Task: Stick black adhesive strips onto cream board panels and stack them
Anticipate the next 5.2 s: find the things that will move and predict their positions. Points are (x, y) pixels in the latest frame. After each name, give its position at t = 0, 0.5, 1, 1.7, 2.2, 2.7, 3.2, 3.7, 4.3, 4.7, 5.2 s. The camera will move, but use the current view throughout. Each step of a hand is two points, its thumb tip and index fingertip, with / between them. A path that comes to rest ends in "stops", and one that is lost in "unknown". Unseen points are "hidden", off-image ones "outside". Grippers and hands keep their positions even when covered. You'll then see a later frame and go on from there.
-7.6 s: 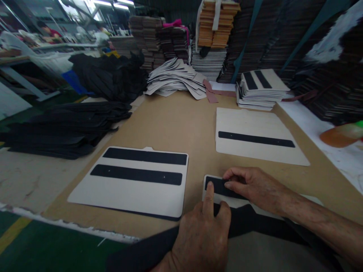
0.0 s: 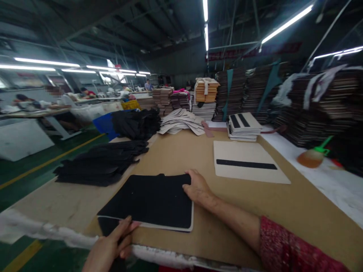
cream board panel with black stripe: (247, 161) (247, 161) (247, 161) (249, 162) (266, 213) (270, 242) stops
black adhesive strip: hidden hidden hidden hidden hidden hidden hidden outside outside (344, 219) (264, 209)
black adhesive strip: hidden hidden (232, 199) (222, 179) (223, 244) (221, 261) (247, 267) (251, 260) outside (201, 250) (203, 244)
right hand: (185, 185)/(184, 172) (209, 187)/(205, 176) (282, 174)/(280, 171) (278, 177)/(274, 180) (334, 253)/(314, 240) outside (274, 257)/(259, 229) outside outside/(356, 232) (300, 200)/(293, 194) (232, 200)/(231, 198)

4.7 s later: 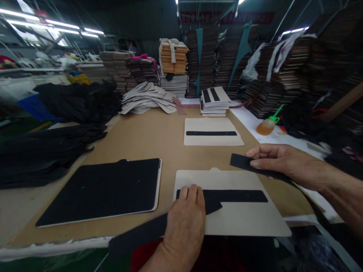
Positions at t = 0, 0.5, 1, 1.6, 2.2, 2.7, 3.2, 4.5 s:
black adhesive strip: (278, 174) (222, 177) (215, 177) (212, 176) (212, 177) (215, 176) stops
black adhesive strip: (164, 225) (168, 219) (164, 220) (163, 222) (162, 222) (162, 223) (192, 201) (192, 201)
left hand: (191, 204)/(200, 190) (193, 201)/(198, 189) (187, 199)/(192, 187) (185, 196)/(188, 184) (185, 197)/(188, 185) (183, 201)/(188, 184) (180, 202)/(186, 186) (181, 202)/(184, 186)
right hand: (249, 164)/(246, 160) (195, 174)/(196, 173) (189, 176)/(189, 175) (189, 175)/(188, 177) (190, 175)/(187, 179) (209, 174)/(206, 166) (253, 177)/(254, 174) (255, 176)/(257, 174)

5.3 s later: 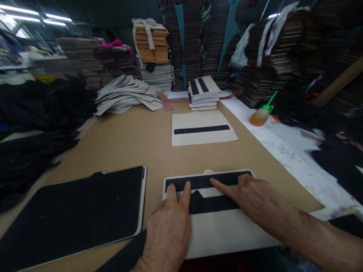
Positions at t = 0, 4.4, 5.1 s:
cream board panel with black stripe: (202, 127) (210, 158) (233, 216)
black adhesive strip: (209, 181) (89, 188) (89, 188)
black adhesive strip: (145, 242) (136, 232) outside
left hand: (173, 210)/(186, 184) (183, 198)/(180, 197) outside
right hand: (245, 190)/(214, 179) (243, 175)/(239, 165) (279, 243)/(260, 225)

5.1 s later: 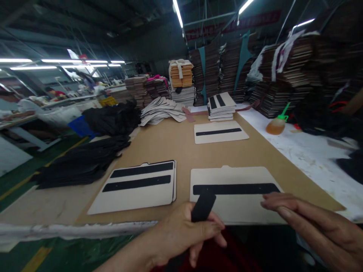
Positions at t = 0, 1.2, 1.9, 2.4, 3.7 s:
black adhesive strip: (200, 213) (325, 162) (230, 172) (222, 173) (221, 174)
left hand: (220, 231)/(222, 234) (235, 221)/(233, 209) (216, 198)/(216, 189) (211, 196)/(208, 186) (213, 196)/(201, 180)
right hand: (270, 209)/(261, 204) (303, 138)/(296, 140) (210, 170)/(213, 173) (204, 170)/(207, 175) (205, 171)/(208, 176)

